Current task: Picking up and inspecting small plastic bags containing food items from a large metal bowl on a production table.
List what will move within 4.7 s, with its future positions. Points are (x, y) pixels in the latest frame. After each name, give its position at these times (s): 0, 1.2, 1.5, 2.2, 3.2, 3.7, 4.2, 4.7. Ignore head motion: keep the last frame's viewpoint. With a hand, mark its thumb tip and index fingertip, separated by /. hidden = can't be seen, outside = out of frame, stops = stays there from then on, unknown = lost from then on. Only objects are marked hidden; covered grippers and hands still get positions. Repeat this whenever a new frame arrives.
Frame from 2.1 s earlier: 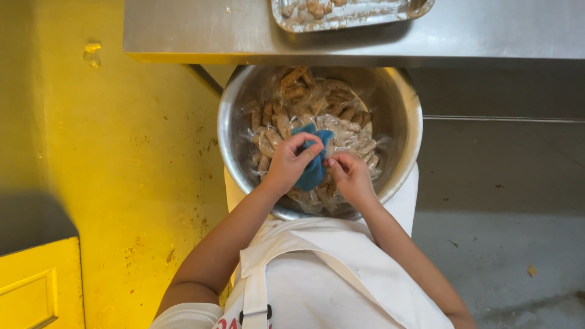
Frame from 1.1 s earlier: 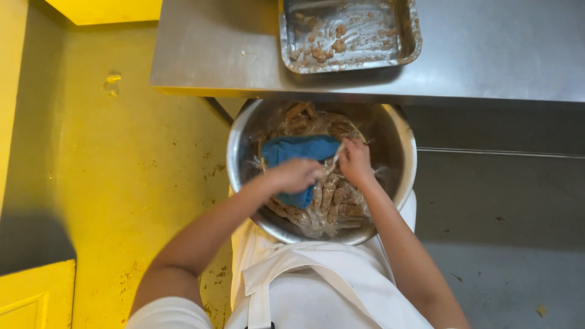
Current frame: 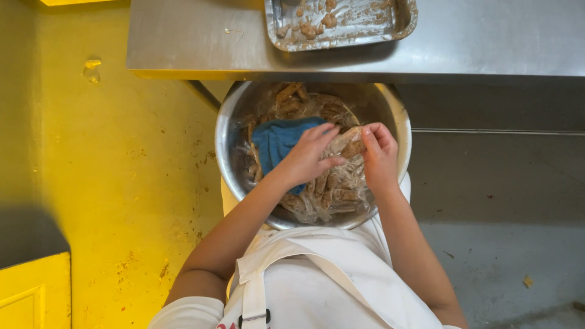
small plastic bag of food: (348, 144) (335, 160) (326, 150) (338, 149) (336, 145) (327, 166) (331, 157) (322, 174)
left hand: (343, 164)/(340, 131) (342, 139)/(346, 150) (260, 58)/(264, 57) (311, 107)/(310, 107) (337, 140)/(330, 111) (321, 133)/(326, 147) (329, 157)/(333, 157) (319, 174)/(321, 167)
right hand: (365, 129)/(364, 132) (340, 152)/(329, 147) (334, 159)/(327, 167) (345, 137)/(342, 134) (337, 143)/(336, 149) (339, 142)/(336, 141) (333, 156)/(330, 154) (323, 169)/(329, 161)

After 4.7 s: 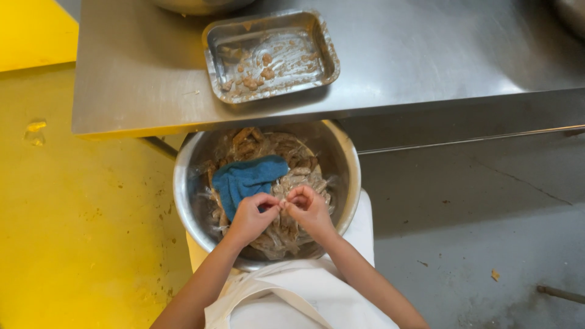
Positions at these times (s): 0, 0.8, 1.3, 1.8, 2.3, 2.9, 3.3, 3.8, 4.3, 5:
blue cloth: (243, 181) (251, 194) (250, 193) (230, 194) stops
small plastic bag of food: (283, 208) (288, 204) (267, 211) hidden hidden hidden hidden hidden hidden hidden
small plastic bag of food: hidden hidden hidden hidden (305, 162) (291, 202) (289, 201) (302, 190) (333, 181) (313, 165)
left hand: (280, 209)/(281, 202) (268, 181)/(267, 177) (247, 189)/(247, 187) (262, 182)/(270, 173) (297, 174)/(302, 175) (277, 144)/(289, 159) (262, 144)/(273, 148) (302, 191)/(295, 184) (212, 105)/(233, 79) (286, 169)/(292, 169)
right hand: (284, 204)/(288, 195) (290, 190)/(287, 188) (263, 205)/(258, 209) (296, 171)/(290, 162) (321, 176)/(313, 171) (296, 189)/(289, 194) (291, 187)/(285, 194) (302, 190)/(305, 193) (339, 186)/(331, 193) (318, 147)/(315, 155)

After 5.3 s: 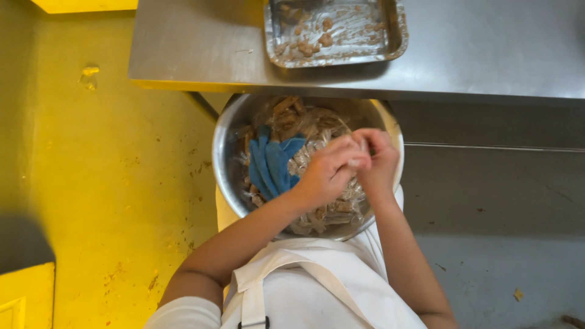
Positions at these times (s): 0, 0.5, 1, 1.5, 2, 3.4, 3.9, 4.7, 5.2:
small plastic bag of food: (361, 151) (333, 159) (329, 187) (321, 194) (323, 184) (318, 164) hidden hidden hidden
small plastic bag of food: hidden hidden hidden hidden hidden hidden hidden (354, 154) (331, 183)
left hand: (363, 159)/(372, 158) (335, 162)/(336, 154) (327, 186)/(326, 185) (320, 183)/(321, 181) (323, 180)/(326, 176) (288, 148)/(270, 118) (322, 93)/(325, 53) (354, 147)/(359, 155) (315, 108)/(325, 123)
right hand: (355, 139)/(354, 140) (332, 159)/(334, 155) (333, 182)/(332, 174) (322, 186)/(325, 181) (327, 177)/(325, 176) (323, 157)/(316, 155) (343, 166)/(348, 171) (343, 162)/(335, 160) (339, 169)/(330, 174)

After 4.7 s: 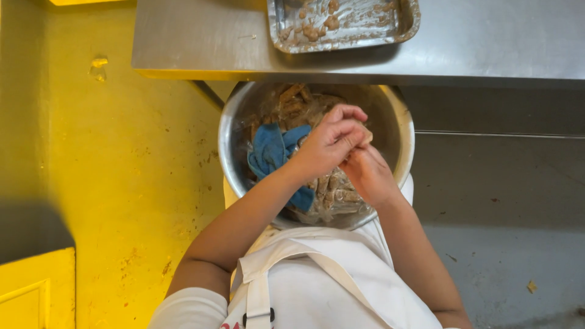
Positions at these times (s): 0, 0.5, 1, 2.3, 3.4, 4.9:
small plastic bag of food: (360, 142) (336, 171) (338, 171) (331, 118) (343, 128) (329, 179)
left hand: (360, 134)/(365, 142) (319, 94)/(330, 109) (338, 157)/(340, 152) (336, 134)/(346, 145) (312, 108)/(320, 106) (326, 170)/(324, 167)
right hand: (349, 150)/(340, 148) (344, 157)/(336, 162) (338, 158)/(338, 161) (349, 113)/(348, 112) (363, 118)/(361, 117) (330, 168)/(337, 160)

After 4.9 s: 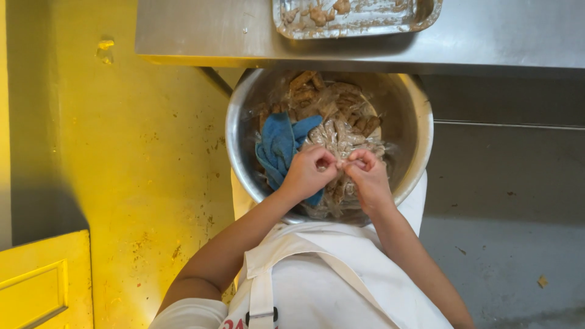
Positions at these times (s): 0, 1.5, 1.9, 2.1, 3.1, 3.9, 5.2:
blue cloth: (282, 151) (299, 179) (307, 172) stops
small plastic bag of food: (340, 175) (306, 167) hidden hidden hidden hidden hidden
small plastic bag of food: hidden hidden hidden hidden (361, 139) (337, 145) (397, 120)
left hand: (337, 167)/(335, 163) (294, 136)/(296, 138) (319, 131)/(321, 133) outside (367, 125)/(364, 145) (250, 44)/(249, 25) (253, 14)/(254, 3)
right hand: (341, 164)/(349, 156) (306, 165)/(301, 167) (347, 119)/(351, 123) (349, 122)/(344, 124) (365, 136)/(351, 151) (345, 161)/(338, 170) (395, 138)/(383, 147)

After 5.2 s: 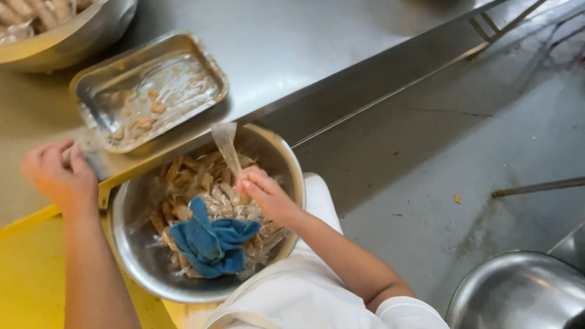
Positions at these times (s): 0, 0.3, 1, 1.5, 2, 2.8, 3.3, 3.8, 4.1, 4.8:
blue cloth: (210, 241) (210, 241) (210, 241) (210, 241) (210, 241) (202, 249) (199, 244) (198, 244) (212, 247) (213, 243)
small plastic bag of food: (236, 169) (224, 187) (223, 213) (237, 207) (240, 228) (226, 233) (228, 228) (219, 242) (221, 235) hidden
left hand: (75, 151)/(70, 143) (229, 192)/(232, 176) (229, 205)/(233, 216) (234, 212)/(230, 205) (231, 225)/(230, 224) (180, 201)/(180, 196) (210, 224)/(210, 217) (213, 232)/(215, 229) (194, 229)/(188, 218) (193, 212)/(186, 197)
right hand: (243, 182)/(240, 193) (236, 199)/(234, 209) (230, 189)/(227, 194) (240, 203)/(239, 198) (239, 219)/(239, 212) (222, 218)/(217, 223) (234, 228)/(235, 236) (219, 246)/(223, 253) (231, 237)/(227, 243) (245, 186)/(237, 185)

